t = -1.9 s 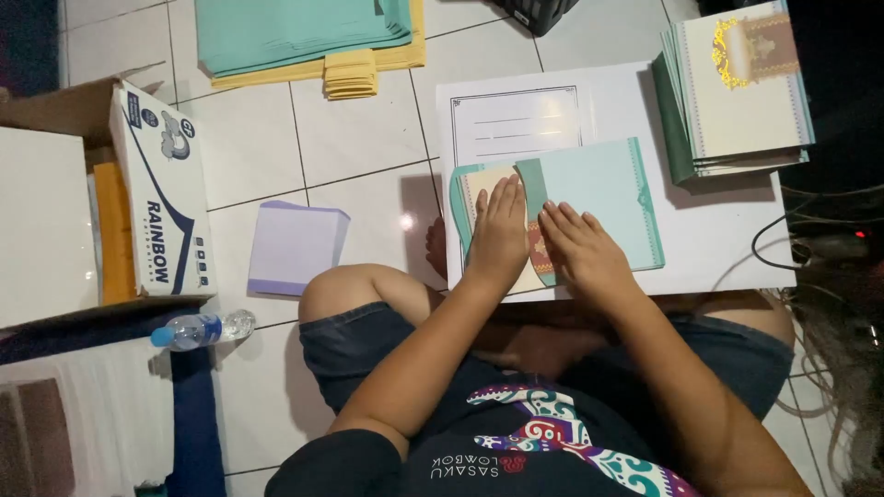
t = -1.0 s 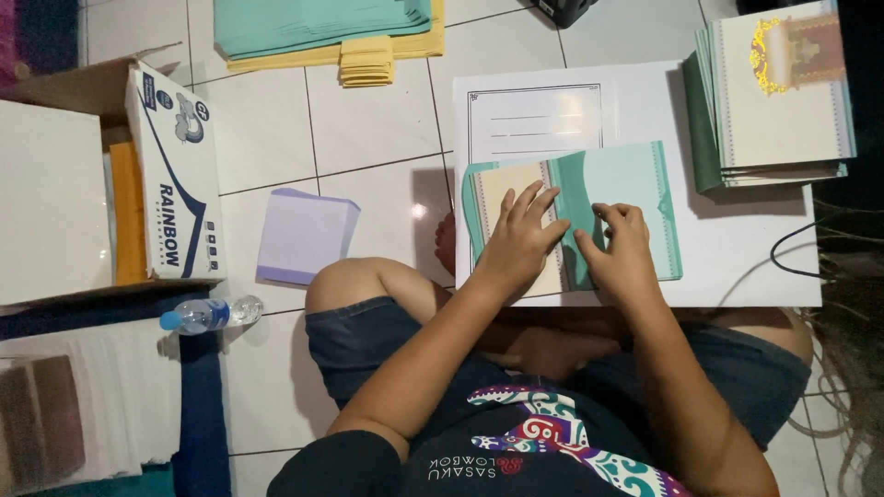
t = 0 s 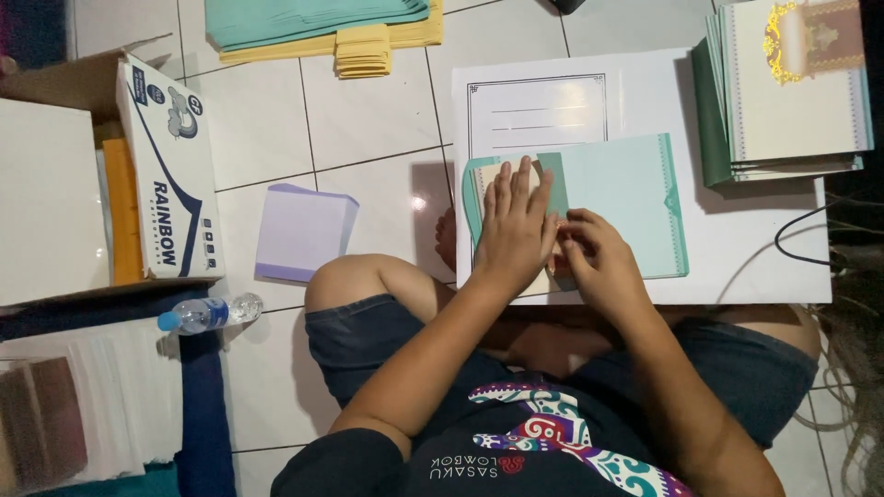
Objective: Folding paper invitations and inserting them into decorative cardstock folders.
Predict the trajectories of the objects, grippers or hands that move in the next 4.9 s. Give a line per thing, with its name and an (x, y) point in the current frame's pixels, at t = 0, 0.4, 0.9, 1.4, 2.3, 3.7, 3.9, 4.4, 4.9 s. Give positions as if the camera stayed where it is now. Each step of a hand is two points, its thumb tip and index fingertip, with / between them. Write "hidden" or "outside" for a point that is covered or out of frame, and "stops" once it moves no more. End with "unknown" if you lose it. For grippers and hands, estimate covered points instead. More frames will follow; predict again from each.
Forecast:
left hand: (553, 211)/(551, 177) (560, 209)/(545, 215) (554, 216)/(540, 225) (556, 219)/(544, 181) (552, 221)/(548, 182) (574, 257)/(561, 189) (566, 229)/(565, 188) (563, 225)/(566, 190) (557, 220)/(556, 179)
right hand: (566, 245)/(560, 232) (557, 252)/(567, 223) (560, 243)/(560, 210) (570, 214)/(552, 181) (566, 212)/(552, 176) (575, 250)/(570, 212) (581, 269)/(572, 234) (578, 287)/(572, 249) (571, 203)/(563, 168)

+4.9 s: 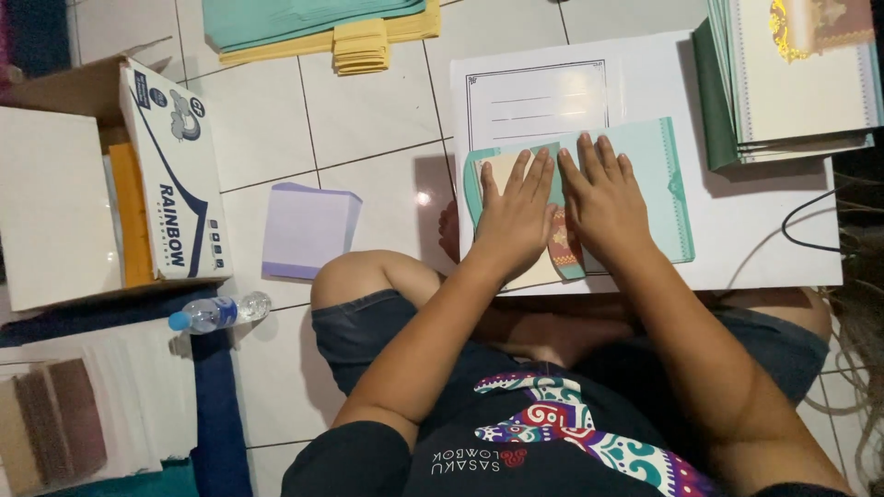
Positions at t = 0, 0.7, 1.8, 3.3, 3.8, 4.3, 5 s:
cream and teal invitation card: (526, 217) (538, 210) (519, 218) (533, 196) (677, 165) (806, 35) (823, 27)
cream and teal invitation card: (646, 186) (646, 186) (646, 186) (646, 186) (646, 186) (646, 186) (594, 204)
left hand: (553, 205)/(551, 162) (566, 223)/(580, 204) (541, 199)/(543, 167) (551, 269)/(571, 214) (573, 212)/(597, 172) (594, 224)/(603, 185) (599, 226)/(596, 181)
right hand: (568, 187)/(559, 152) (591, 241)/(615, 202) (568, 229)/(550, 190) (620, 225)/(623, 175) (747, 204)/(747, 186) (858, 65)/outside (668, 229)/(694, 208)

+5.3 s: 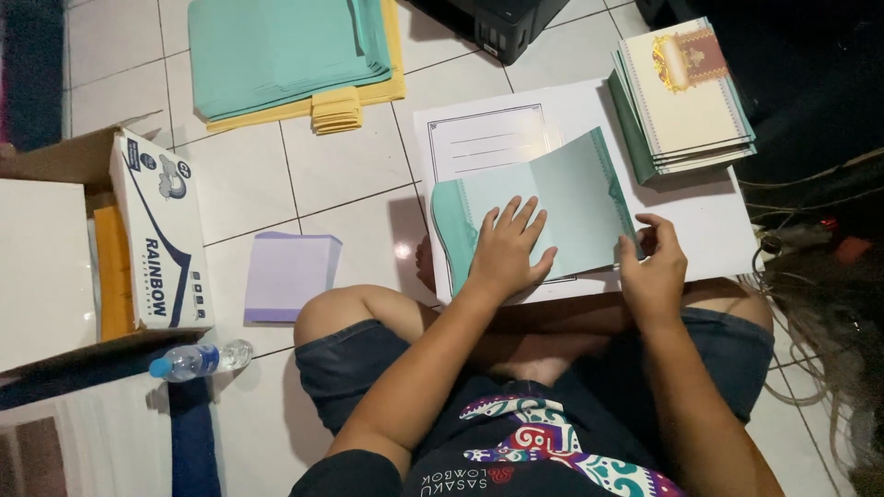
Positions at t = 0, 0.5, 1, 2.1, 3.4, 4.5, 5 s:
cream and teal invitation card: (536, 215) (524, 216) (503, 223) (484, 226) (504, 239) (526, 232) (551, 250)
left hand: (554, 248)/(545, 212) (554, 249)/(545, 212) (540, 227)/(543, 220) (519, 223)/(513, 187) (519, 213)/(517, 178) (539, 227)/(565, 200) (532, 215)/(555, 202)
right hand: (623, 242)/(638, 220) (628, 246)/(624, 217) (562, 272)/(567, 239) (546, 266)/(534, 237) (556, 253)/(540, 229) (558, 264)/(546, 234) (586, 235)/(569, 223)

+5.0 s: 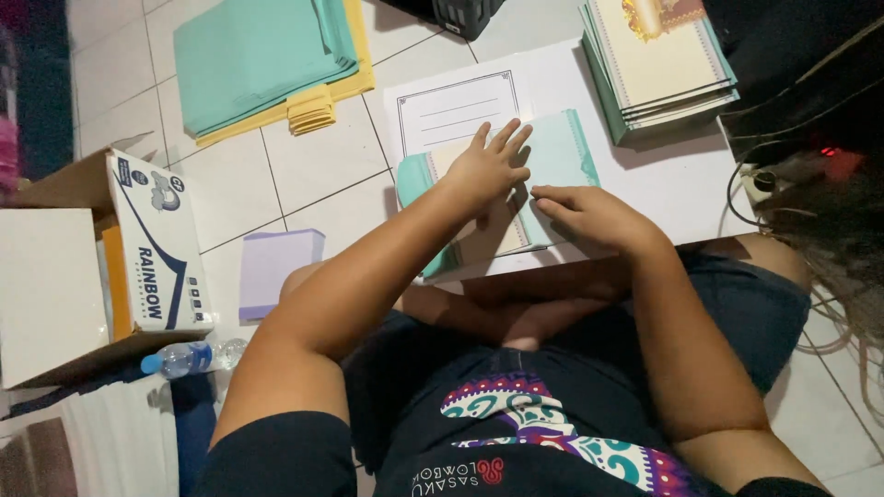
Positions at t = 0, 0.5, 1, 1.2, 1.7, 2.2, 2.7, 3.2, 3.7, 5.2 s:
cream and teal invitation card: (483, 202) (493, 176) (492, 193) (479, 203) (485, 201) (486, 201) (489, 202) (490, 195) (478, 199) (475, 205)
left hand: (498, 197)/(519, 181) (447, 153)/(460, 145) (499, 191)/(500, 155) (510, 192)/(503, 157) (501, 194)/(500, 160) (498, 193)/(498, 159) (498, 193)/(500, 201) (520, 206)/(522, 195) (498, 196)/(503, 185) (499, 191)/(490, 156)
right hand: (543, 203)/(531, 198) (590, 164)/(566, 158) (537, 206)/(539, 182) (526, 225)/(517, 220) (520, 186)/(504, 154) (520, 177)/(502, 142) (519, 246)/(534, 175) (545, 208)/(545, 178) (518, 228)/(520, 183) (503, 208)/(503, 170)

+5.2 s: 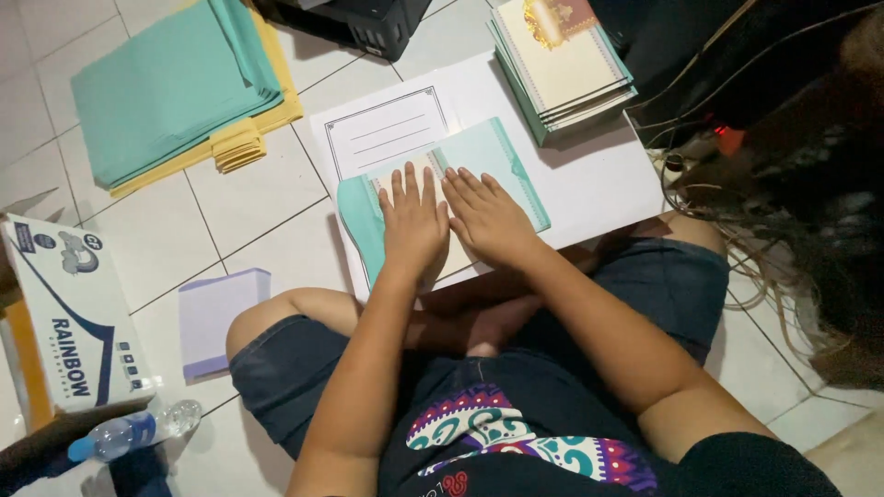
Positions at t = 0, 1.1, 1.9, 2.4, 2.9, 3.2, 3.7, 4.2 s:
cream and teal invitation card: (421, 221) (466, 172) (568, 45) stops
cream and teal invitation card: (495, 166) (495, 166) (495, 166) (440, 202) (432, 198) (406, 197) (395, 205) (395, 213)
left hand: (443, 204)/(428, 170) (414, 178)/(428, 154) (467, 216)/(448, 181) (465, 210)/(452, 182) (457, 200)/(454, 191) (412, 182)/(424, 211) (421, 194)/(417, 203) (418, 193)/(405, 161)
right hand: (450, 219)/(443, 182) (512, 172)/(508, 172) (592, 112)/(603, 90) (520, 188)/(538, 175) (502, 194)/(498, 168) (452, 232)/(428, 203) (459, 213)/(444, 180) (459, 231)/(454, 195)

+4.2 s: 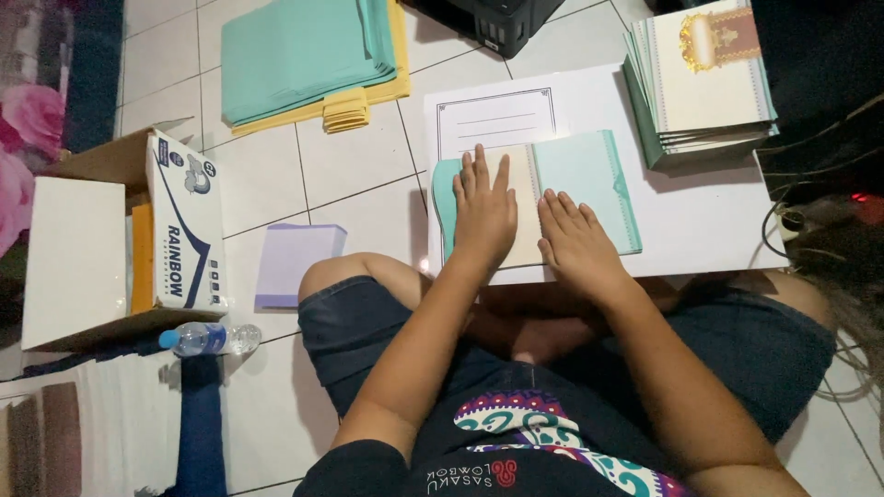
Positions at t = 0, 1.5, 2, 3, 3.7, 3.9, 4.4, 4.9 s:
cream and teal invitation card: (490, 207) (504, 216) (507, 218) (522, 216) (505, 220) stops
left hand: (511, 193)/(506, 158) (515, 195)/(507, 165) (529, 210)/(540, 177) (490, 187)/(455, 149) (526, 208)/(526, 176) stops
right hand: (540, 239)/(543, 203) (533, 208)/(532, 174) (549, 245)/(553, 201) (574, 230)/(580, 199) (552, 215)/(534, 182) (548, 187)/(530, 156) (550, 213)/(535, 176) (567, 257)/(547, 217)

